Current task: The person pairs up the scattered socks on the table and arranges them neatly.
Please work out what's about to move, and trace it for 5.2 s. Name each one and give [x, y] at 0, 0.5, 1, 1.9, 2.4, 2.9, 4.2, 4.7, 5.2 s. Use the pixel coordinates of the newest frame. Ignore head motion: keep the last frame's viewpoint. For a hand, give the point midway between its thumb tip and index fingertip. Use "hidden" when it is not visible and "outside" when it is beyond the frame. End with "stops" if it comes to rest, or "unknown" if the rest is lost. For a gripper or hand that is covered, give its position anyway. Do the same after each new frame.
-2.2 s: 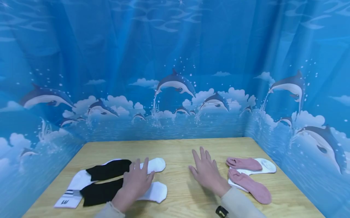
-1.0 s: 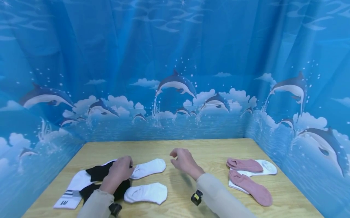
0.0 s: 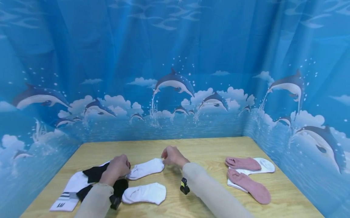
white ankle sock: [146, 168] [146, 168] [146, 169] [148, 166] [149, 164] [150, 163] [152, 159] [152, 157] [153, 155]
left hand: [127, 171] [128, 172] [127, 173] [130, 168] [132, 165] [134, 164] [135, 160] [136, 157] [138, 155]
right hand: [162, 162] [162, 163] [162, 164] [165, 163] [166, 161] [166, 159] [166, 156] [166, 153] [167, 152]

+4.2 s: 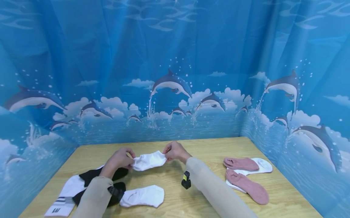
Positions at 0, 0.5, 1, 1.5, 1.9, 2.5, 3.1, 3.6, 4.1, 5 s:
white ankle sock: [149, 161] [149, 159] [150, 157] [152, 158] [154, 159] [155, 161] [156, 162] stops
left hand: [133, 162] [134, 159] [135, 157] [137, 158] [138, 159] [139, 161] [139, 162] [139, 163] [139, 160] [149, 164]
right hand: [164, 157] [164, 155] [165, 153] [168, 154] [169, 155] [171, 158] [172, 160] [173, 161] [172, 159] [163, 163]

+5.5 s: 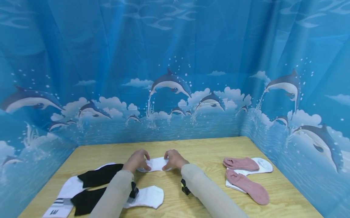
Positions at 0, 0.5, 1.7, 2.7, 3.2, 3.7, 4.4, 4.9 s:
left hand: [149, 166] [147, 166] [140, 169] [131, 187] [126, 192] [126, 197] [130, 192] [131, 190]
right hand: [163, 165] [165, 164] [162, 165] [158, 187] [159, 192] [161, 194] [163, 189] [164, 187]

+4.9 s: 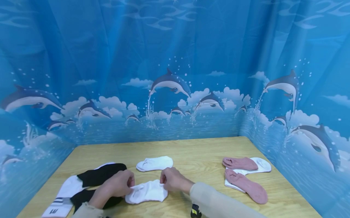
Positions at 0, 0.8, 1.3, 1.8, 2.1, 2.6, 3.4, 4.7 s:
white ankle sock: [147, 192] [148, 190] [149, 187] [149, 184] [149, 183] [150, 179] [150, 176] [153, 166]
left hand: [130, 189] [134, 185] [135, 183] [135, 181] [136, 179] [136, 177] [138, 173] [141, 163]
right hand: [164, 186] [164, 185] [164, 181] [164, 179] [164, 176] [164, 172] [165, 170] [167, 162]

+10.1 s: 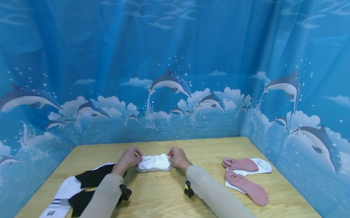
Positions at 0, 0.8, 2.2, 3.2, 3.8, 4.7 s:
left hand: [141, 160] [139, 161] [151, 163] [150, 164] stops
right hand: [169, 159] [168, 159] [156, 162] [159, 161] [161, 164] [164, 164]

